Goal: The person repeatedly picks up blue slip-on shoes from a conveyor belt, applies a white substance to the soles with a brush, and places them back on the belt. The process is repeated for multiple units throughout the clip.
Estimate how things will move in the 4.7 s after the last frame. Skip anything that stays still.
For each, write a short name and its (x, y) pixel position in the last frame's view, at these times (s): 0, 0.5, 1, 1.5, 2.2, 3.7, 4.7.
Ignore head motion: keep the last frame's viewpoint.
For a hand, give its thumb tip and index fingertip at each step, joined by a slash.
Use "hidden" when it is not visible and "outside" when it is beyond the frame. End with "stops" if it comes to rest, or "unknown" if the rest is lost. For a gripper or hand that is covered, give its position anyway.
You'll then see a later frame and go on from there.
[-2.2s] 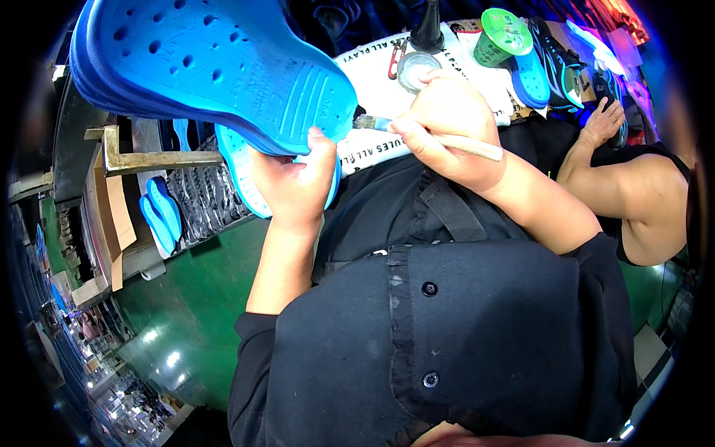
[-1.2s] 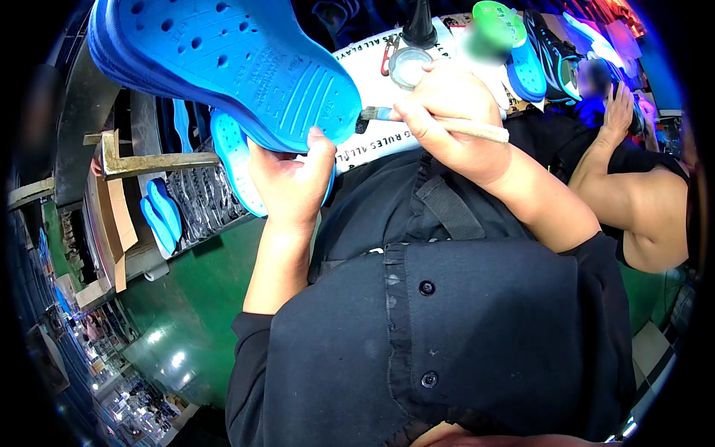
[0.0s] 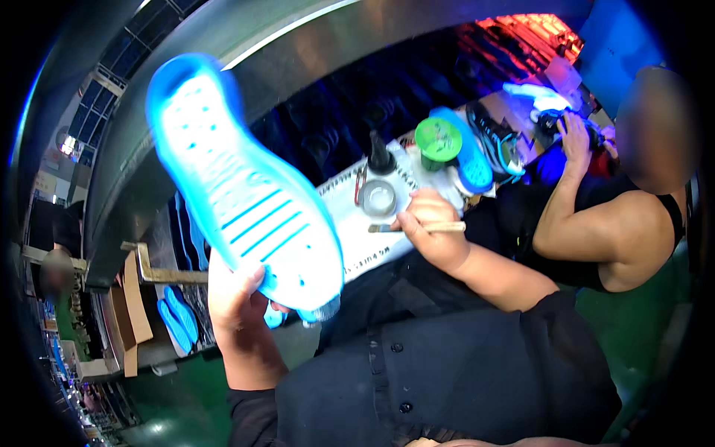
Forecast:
wooden-handled glue brush: (418, 227) (435, 218) (406, 222) (412, 218) (390, 246) (386, 253) (468, 207)
blue perforated shoe sole: (246, 190) (305, 52) outside stops
blue perforated shoe sole: (314, 293) (314, 293) (297, 269) (291, 252) (255, 204) (260, 233) outside
left hand: (258, 261)/(260, 202) (308, 42)/(330, 39) (292, 291)/(280, 285) (290, 272)/(296, 270) (316, 252)/(292, 231) (320, 260)/(299, 245) outside
right hand: (404, 216)/(404, 226) (419, 207)/(420, 218) (390, 213)/(392, 226) (397, 206)/(393, 220) (368, 241)/(377, 244) (363, 249)/(374, 253) (454, 198)/(458, 210)

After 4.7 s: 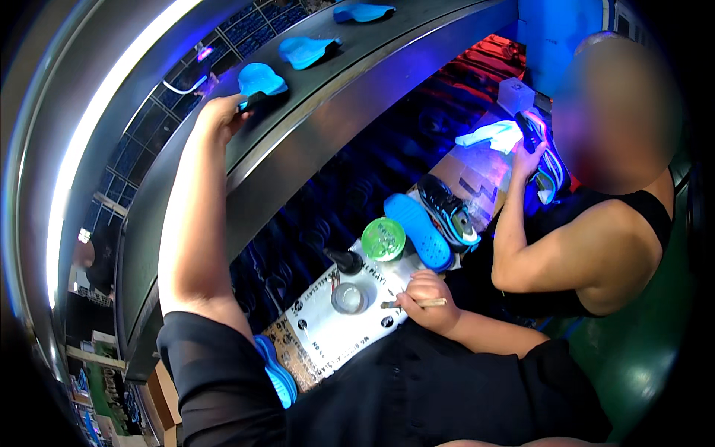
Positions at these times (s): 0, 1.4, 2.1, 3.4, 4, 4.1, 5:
wooden-handled glue brush: (413, 303) (372, 320) (334, 357) (338, 363) (354, 347) (363, 337) (391, 315)
blue perforated shoe sole: (276, 380) (247, 359) (240, 332) (237, 342) (217, 340) (219, 325) (300, 67)
left hand: (241, 95)/(239, 102) (262, 379)/(263, 372) (293, 363)/(283, 356) (295, 363)/(286, 358) (285, 366)/(272, 358) (273, 375)/(257, 355) (281, 357)/(277, 359)
right hand: (397, 300)/(405, 307) (357, 310)/(360, 321) (316, 355)/(325, 358) (319, 362)/(330, 363) (336, 343)/(344, 347) (346, 335)/(352, 338) (374, 309)/(376, 318)

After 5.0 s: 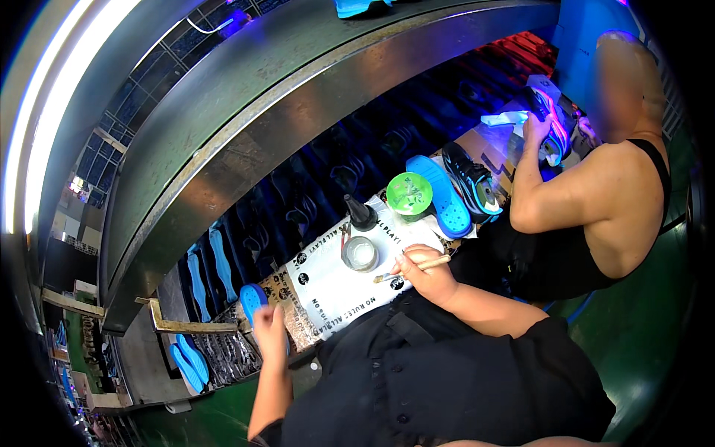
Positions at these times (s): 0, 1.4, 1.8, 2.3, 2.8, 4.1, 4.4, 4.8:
wooden-handled glue brush: (413, 268) (373, 303) (378, 303) (373, 306) (376, 306) (372, 298) (375, 307) (381, 301)
blue perforated shoe sole: (257, 307) (253, 279) (253, 281) (246, 286) (242, 291) stops
left hand: (279, 310)/(274, 313) (300, 317)/(290, 307) (298, 318)/(287, 307) (295, 317)/(285, 305) (292, 314)/(282, 304) (291, 314)/(278, 303) (291, 317)/(279, 305) (285, 314)/(271, 302)
right hand: (398, 259)/(395, 271) (338, 308)/(346, 313) (343, 309)/(351, 310) (341, 314)/(350, 314) (341, 311)/(347, 314) (340, 307)/(342, 306) (343, 313)/(346, 311) (346, 311)/(351, 310)

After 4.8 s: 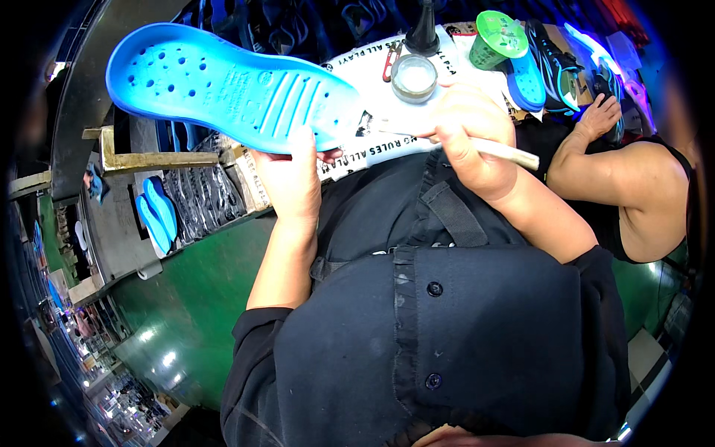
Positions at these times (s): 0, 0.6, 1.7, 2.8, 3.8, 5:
wooden-handled glue brush: (456, 140) (472, 146) (497, 90) (425, 75) stops
right hand: (428, 133)/(431, 134) (438, 132)/(440, 134) (493, 91)/(471, 91) (446, 85)/(437, 81) (516, 197)/(513, 197) unknown

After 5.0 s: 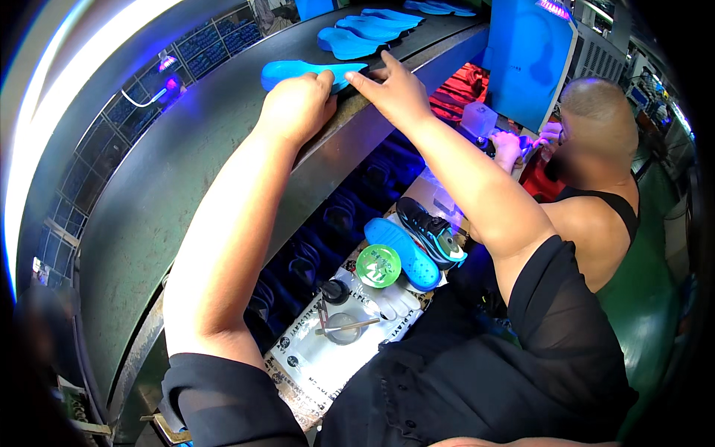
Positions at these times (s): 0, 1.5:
left hand: (331, 100)/(320, 89) (255, 72)/(247, 80)
right hand: (348, 79)/(387, 53) (436, 249)/(402, 261)

